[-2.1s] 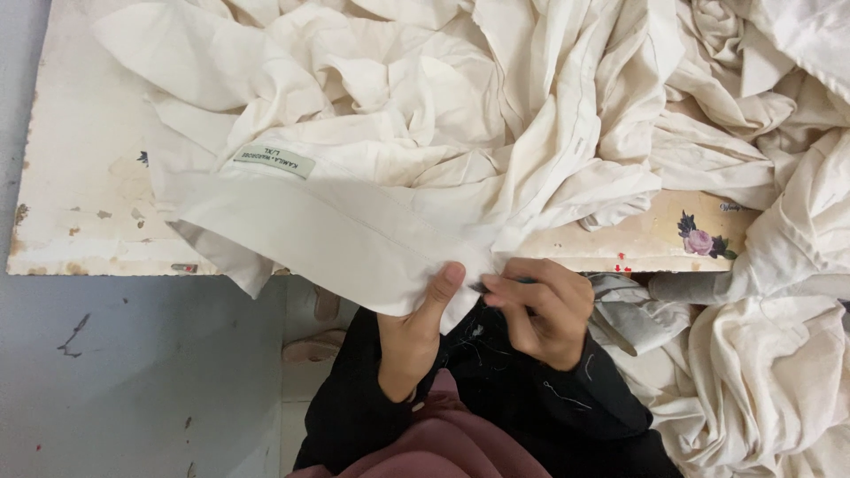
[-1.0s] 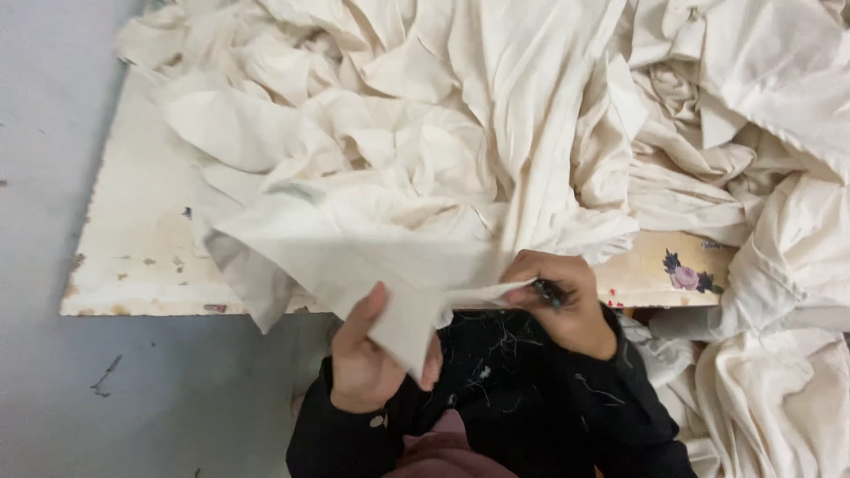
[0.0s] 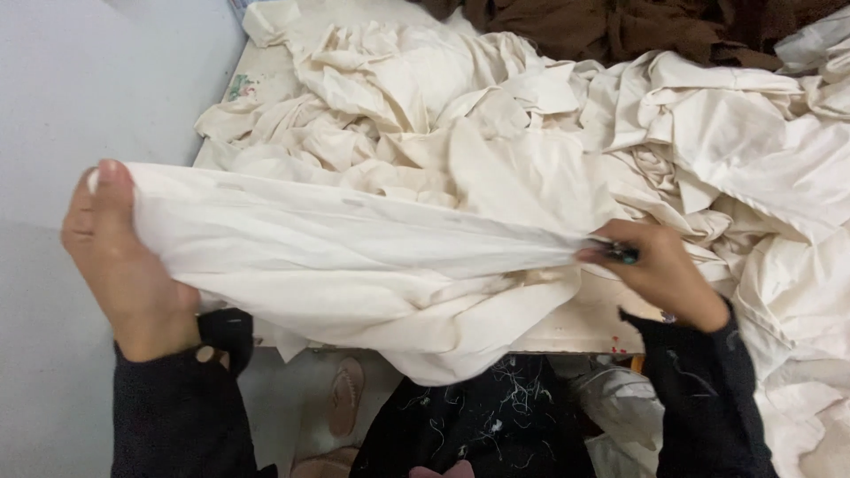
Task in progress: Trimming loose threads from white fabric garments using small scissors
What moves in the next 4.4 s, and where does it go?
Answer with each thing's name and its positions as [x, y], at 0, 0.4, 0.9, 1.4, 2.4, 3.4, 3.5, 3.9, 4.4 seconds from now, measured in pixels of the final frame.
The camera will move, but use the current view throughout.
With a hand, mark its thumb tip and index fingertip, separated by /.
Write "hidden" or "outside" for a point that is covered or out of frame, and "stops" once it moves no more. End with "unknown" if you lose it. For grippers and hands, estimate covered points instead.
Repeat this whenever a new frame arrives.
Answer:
white button-up shirt: [392, 266] [405, 269] [412, 264] [424, 253] [443, 235] [454, 233] stops
small black and teal thread snips: [616, 251] [765, 245] [735, 256] [685, 266] [590, 304] [577, 312] [586, 315] [598, 301] [568, 299]
left hand: [118, 164]/[132, 216] [153, 200]/[142, 202] [206, 231]/[211, 234] [246, 235]/[241, 215] [537, 299]/[528, 304] [548, 305]/[532, 323] [550, 312]/[534, 324] [546, 303]/[546, 312] [540, 305]/[546, 299]
right hand: [584, 261]/[586, 250] [707, 254]/[718, 234] [730, 248]/[723, 240] [650, 264]/[652, 258] [547, 295]/[549, 274] [550, 309]/[562, 303] [559, 315]/[575, 304] [564, 298]/[566, 293] [549, 303]/[559, 290]

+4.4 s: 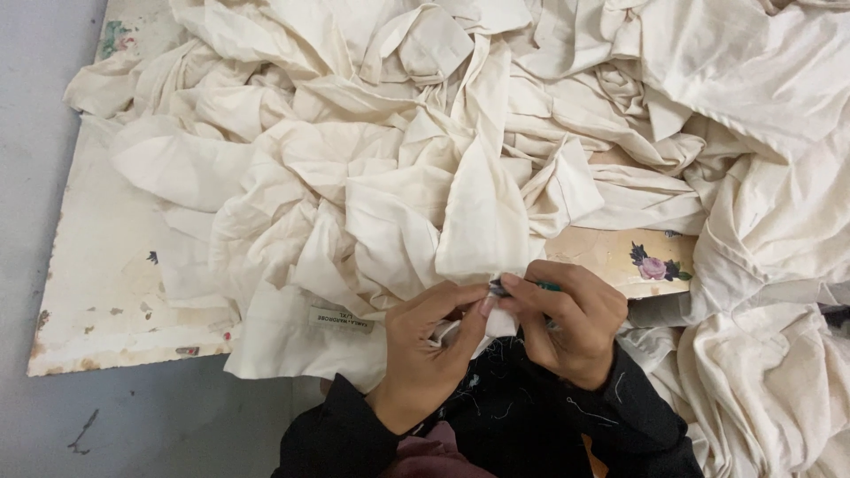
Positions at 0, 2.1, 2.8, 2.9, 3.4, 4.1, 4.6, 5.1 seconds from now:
white button-up shirt: [372, 232] [449, 125] [434, 190] [429, 204] [398, 199] [414, 198] [415, 206] [407, 214]
small black and teal thread snips: [523, 285] hidden [575, 169] [634, 143] [546, 148] [516, 167] [446, 295] [497, 362]
left hand: [489, 301]/[497, 291] [101, 124]/[127, 145] [395, 329]/[408, 322] [351, 343]/[364, 339] [422, 274]/[387, 218] [360, 268]/[344, 254] [395, 283]/[410, 277] [327, 294]/[355, 309]
right hand: [502, 292]/[512, 277] [839, 116]/[828, 181] [535, 161]/[529, 150] [576, 138]/[579, 135] [499, 151]/[510, 166] [484, 158]/[484, 152] [442, 293]/[426, 274] [477, 337]/[458, 342]

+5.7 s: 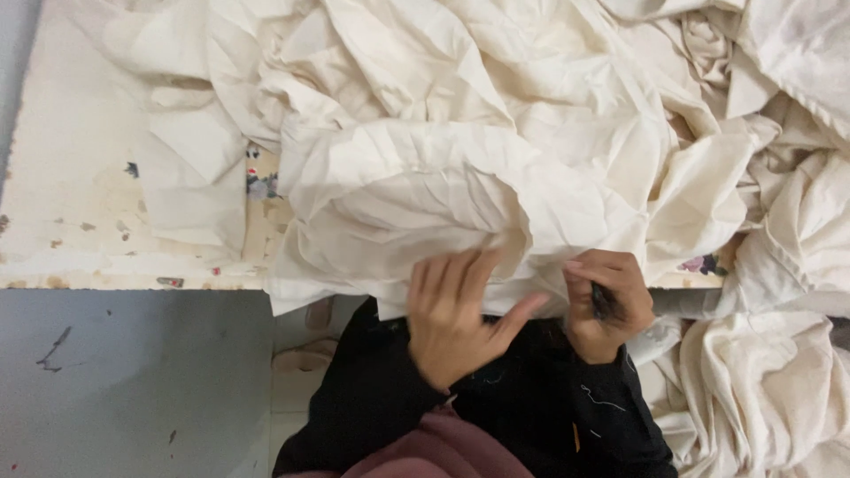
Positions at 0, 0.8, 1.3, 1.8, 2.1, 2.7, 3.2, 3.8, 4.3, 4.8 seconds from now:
white button-up shirt: [465, 153] [478, 151] [479, 151] [473, 154] [473, 149] [443, 146] [433, 176] [491, 235] [292, 233] [387, 87]
small black and teal thread snips: [603, 303] [579, 275] [532, 282] [613, 278] [583, 276] [656, 168] [537, 64] outside [636, 120] [624, 43]
left hand: [527, 287]/[497, 253] [525, 266]/[509, 242] [490, 291]/[494, 292] [509, 313]/[508, 293] [490, 290]/[477, 314] [386, 251]/[369, 215] [379, 249]/[349, 220] [294, 93]/[357, 76] unknown
right hand: [570, 260]/[572, 266] [556, 275]/[582, 257] [515, 283]/[526, 276] [573, 278]/[613, 247] [552, 262]/[555, 232] [612, 132]/[613, 120] [507, 55]/[526, 73] outside [539, 149]/[542, 93] [617, 32]/[617, 25]

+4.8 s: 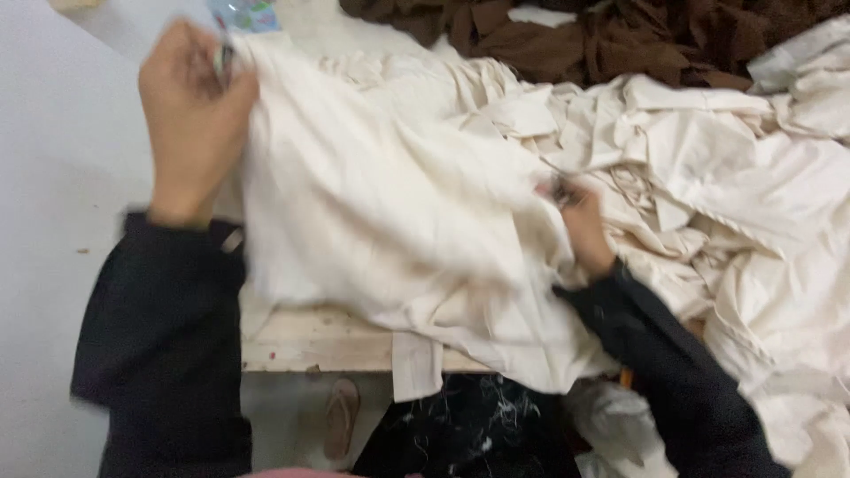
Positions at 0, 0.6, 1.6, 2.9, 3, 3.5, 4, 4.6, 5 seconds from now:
white button-up shirt: [412, 219] [490, 278] [468, 263] [481, 263] [482, 266] [479, 260] [476, 256] stops
small black and teal thread snips: [562, 193] [709, 372] [513, 367] [496, 374] [495, 374] [483, 332] [474, 340] [468, 339] [501, 336]
left hand: [212, 50]/[187, 63] [362, 339]/[363, 300] [413, 279]/[392, 249] [479, 303]/[463, 302] [471, 305]/[462, 315] [464, 320]/[458, 333] [456, 325]/[455, 331] [461, 332]/[455, 339] [425, 371]/[432, 362]
right hand: [556, 187]/[555, 183] [669, 354]/[661, 347] [473, 365]/[473, 358] [488, 380]/[467, 359] [484, 378]/[462, 358] [486, 330]/[465, 335] [479, 335]/[466, 341] [471, 340]/[467, 344] [466, 356]/[480, 312]

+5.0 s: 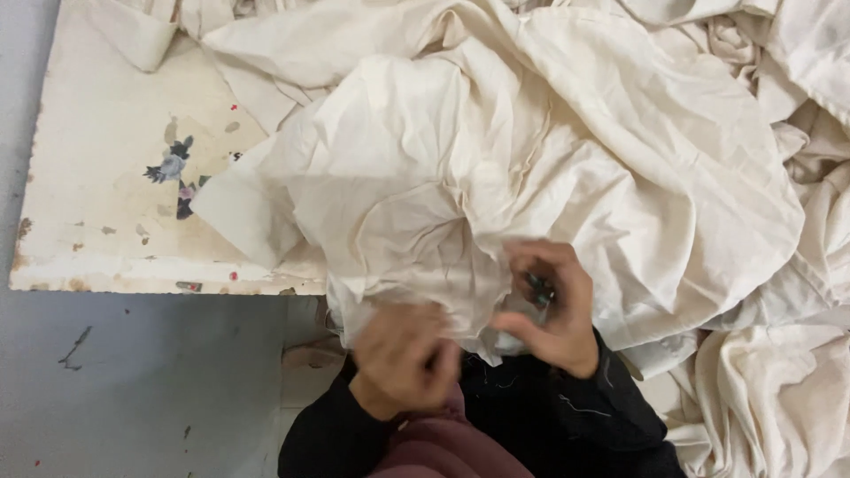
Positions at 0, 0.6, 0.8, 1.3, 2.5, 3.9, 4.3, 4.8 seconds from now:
white button-up shirt: [505, 173] [504, 192] [513, 196] [483, 196] [463, 205] [466, 198] [466, 202] [469, 205]
small black and teal thread snips: [539, 288] [603, 292] [563, 300] [464, 334] [444, 331] [437, 313] [424, 319] [477, 372]
left hand: [434, 332]/[443, 319] [283, 289]/[301, 314] [201, 274]/[200, 272] [294, 335]/[269, 339] [374, 307]/[373, 353] [389, 322]/[389, 326] [394, 322]/[392, 328] [382, 324]/[405, 341]
right hand: [489, 313]/[510, 250] [600, 245]/[581, 276] [549, 253]/[546, 276] [429, 333]/[445, 293] [391, 339]/[399, 332] [417, 327]/[423, 302] [412, 330]/[417, 309] [438, 335]/[425, 342]

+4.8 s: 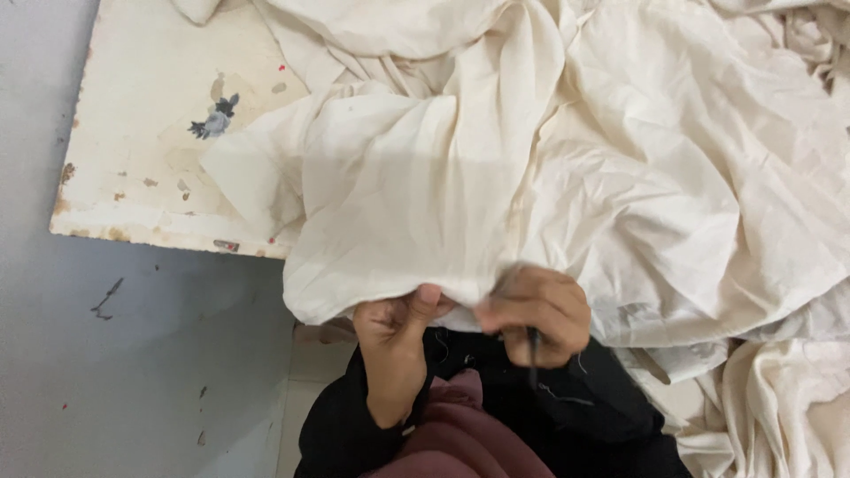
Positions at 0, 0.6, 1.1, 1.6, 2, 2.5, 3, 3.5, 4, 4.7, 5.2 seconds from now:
white button-up shirt: [545, 173] [543, 169] [547, 169] [546, 171] [550, 168] [552, 171] [552, 177] [561, 172] [542, 194] [601, 205] outside
small black and teal thread snips: [534, 348] [507, 301] [513, 311] [573, 346] [517, 297] [500, 299] [556, 438] [635, 312] [736, 88] outside outside
left hand: [436, 291]/[454, 311] [432, 285]/[445, 293] [428, 287]/[434, 287] [409, 287]/[409, 280] [414, 288]/[416, 285] [411, 288]/[411, 288] [402, 283]/[400, 277] [333, 264]/[317, 230] [339, 244]/[335, 236] [315, 226]/[323, 277] unknown
right hand: [494, 307]/[480, 314] [493, 315]/[502, 284] [498, 320]/[505, 313] [534, 337]/[535, 335] [500, 307]/[509, 280] [498, 303]/[499, 295] [515, 419]/[505, 389] [616, 281]/[608, 277] [691, 55]/[688, 26] outside outside

